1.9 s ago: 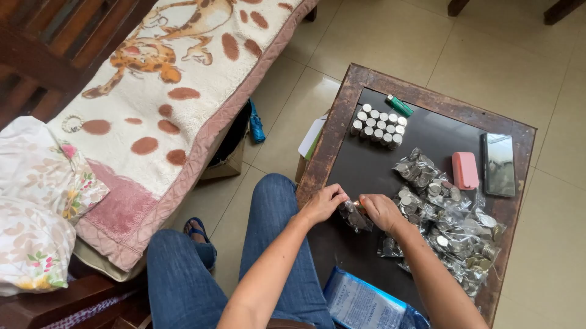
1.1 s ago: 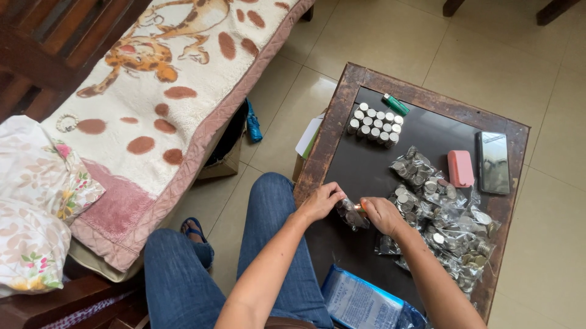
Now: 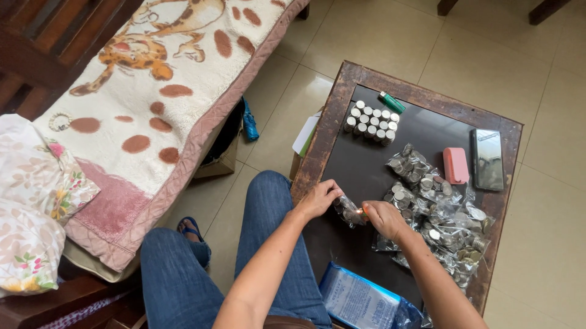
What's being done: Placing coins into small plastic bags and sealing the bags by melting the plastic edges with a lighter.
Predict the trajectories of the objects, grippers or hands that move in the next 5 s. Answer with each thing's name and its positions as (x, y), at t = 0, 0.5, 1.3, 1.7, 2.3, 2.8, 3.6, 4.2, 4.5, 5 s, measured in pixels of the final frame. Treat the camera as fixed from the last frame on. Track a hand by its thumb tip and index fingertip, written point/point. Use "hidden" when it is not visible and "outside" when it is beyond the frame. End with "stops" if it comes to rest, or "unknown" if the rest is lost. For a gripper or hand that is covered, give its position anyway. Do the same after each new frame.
bright green lighter: (364, 211) (373, 214) (364, 200) (383, 219) (371, 213) (368, 212) (371, 218) (373, 221) (374, 219) (375, 215)
right hand: (363, 204)/(367, 219) (375, 204)/(373, 219) (351, 207)/(352, 202) (378, 201)/(375, 219) (369, 208)/(371, 216) (366, 206)/(369, 212) (369, 212)/(375, 219) (372, 216)/(376, 221) (380, 211)/(380, 215) (356, 220)/(363, 209)

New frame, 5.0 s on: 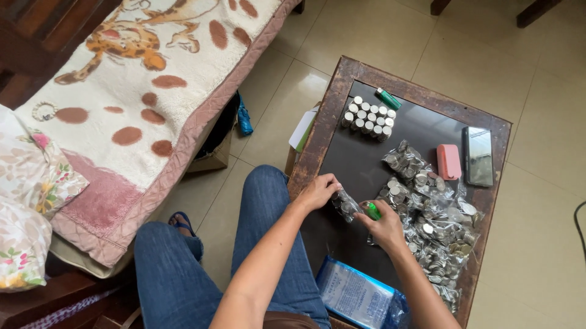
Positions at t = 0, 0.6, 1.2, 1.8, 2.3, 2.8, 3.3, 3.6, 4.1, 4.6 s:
bright green lighter: (372, 210) (379, 217) (375, 219) (380, 217) (371, 205) (357, 188) (360, 179) (357, 187) (350, 186) (349, 187)
right hand: (353, 215)/(360, 204) (377, 209)/(376, 227) (375, 215)/(372, 221) (369, 217)/(373, 206) (354, 207)/(360, 195) (342, 194)/(344, 193) (351, 176)/(348, 187) (352, 175)/(353, 194) (352, 179)/(349, 194) (350, 178)/(346, 190)

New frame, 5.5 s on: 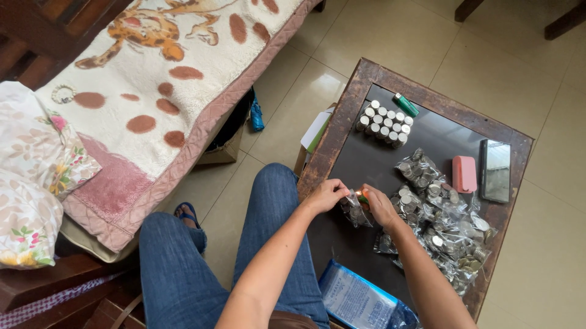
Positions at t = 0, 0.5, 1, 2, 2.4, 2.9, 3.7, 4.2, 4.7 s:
bright green lighter: (363, 197) (360, 190) (374, 186) (363, 199) (365, 201) (366, 195) (381, 219) (362, 271) (362, 271)
left hand: (348, 191)/(348, 193) (348, 191)/(347, 191) (348, 191)/(348, 192) (349, 191)/(348, 192) (348, 191)/(348, 191) (348, 191)/(349, 191) (351, 196)/(350, 195) (351, 198)/(357, 188) (337, 192)/(334, 183)
right hand: (366, 188)/(360, 203) (361, 177)/(356, 193) (361, 183)/(361, 192) (365, 190)/(364, 192) (365, 192)/(365, 194) (355, 200)/(358, 197) (375, 220)/(376, 225) (371, 219)/(382, 204) (360, 204)/(363, 208)

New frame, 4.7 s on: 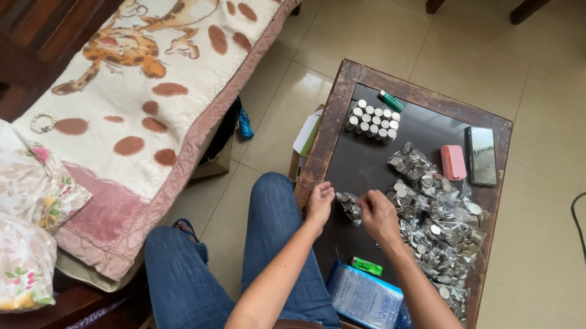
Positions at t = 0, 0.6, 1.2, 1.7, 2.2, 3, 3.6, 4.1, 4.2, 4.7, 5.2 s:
small clear bag of coins: (350, 207) (352, 197) (332, 190) (335, 192) (333, 196) stops
light blue utility knife: hidden hidden hidden hidden hidden (371, 259) (364, 177) (365, 177) (364, 179) (366, 183) (364, 196)
left hand: (333, 192)/(328, 183) (351, 190)/(351, 189) (338, 184)/(312, 181) (328, 194)/(311, 177) (338, 181)/(342, 183) (340, 171)/(349, 177) (340, 178)/(352, 176) stops
right hand: (357, 201)/(361, 205) (378, 189)/(369, 193) (448, 263)/(459, 255) unknown

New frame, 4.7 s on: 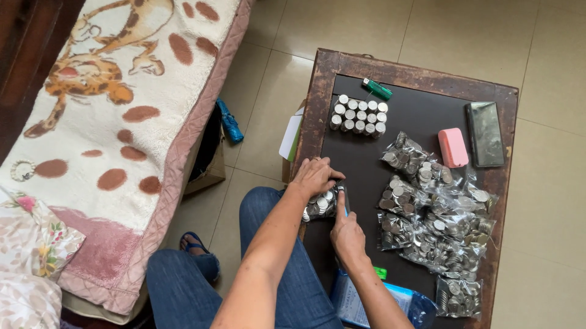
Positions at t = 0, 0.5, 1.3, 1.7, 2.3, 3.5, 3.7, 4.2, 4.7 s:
small clear bag of coins: (321, 204) (323, 203) (325, 202) (324, 206) (327, 207) (334, 231) (388, 234) (461, 257) (461, 257)
light blue utility knife: (346, 213) (347, 226) (347, 262) outside outside stops
thin clear plastic strip: hidden hidden (344, 199) (350, 204) (372, 177) (379, 168) stops
left hand: (334, 181)/(344, 177) (334, 180)/(345, 176) (332, 179)/(344, 176) (344, 187)/(340, 186) (330, 217)/(327, 173) (313, 194)/(310, 187) (308, 188)/(309, 182) (309, 191)/(311, 188) (316, 204)/(318, 202)
right hand: (342, 228)/(342, 194) (346, 240)/(344, 206) (348, 268)/(347, 231) (427, 316)/(443, 315) (435, 312)/(456, 301) (335, 228)/(341, 230) (389, 228)/(392, 232) (464, 260)/(468, 262) (410, 303)/(423, 319)

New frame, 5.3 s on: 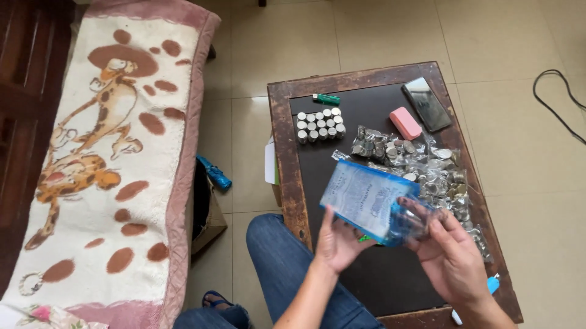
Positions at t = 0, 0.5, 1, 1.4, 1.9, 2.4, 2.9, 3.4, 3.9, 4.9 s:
blue pack of plastic bags: (372, 203) (353, 190) (346, 195) (347, 198) (350, 230) (370, 255) (364, 254) stops
long empty clear plastic bag: hidden hidden hidden (376, 219) (465, 210) (419, 174) (397, 177) (330, 232) (311, 207) (245, 194)
left hand: (329, 206)/(355, 200) (340, 179)/(333, 172) (333, 185)/(332, 190) (338, 193)/(340, 184) (338, 215)/(333, 212) (329, 213)/(358, 210) (321, 215)/(326, 210) (329, 227)/(310, 242) (290, 207)/(302, 197) (236, 200)/(239, 186)
right hand: (433, 221)/(431, 227) (394, 226)/(391, 210) (374, 219)/(371, 203) (371, 226)/(365, 210) (551, 171)/(526, 174) (478, 133)/(472, 148) (470, 135)/(473, 130) (333, 231)/(338, 234) (328, 208)/(323, 207) (338, 139)/(346, 133)

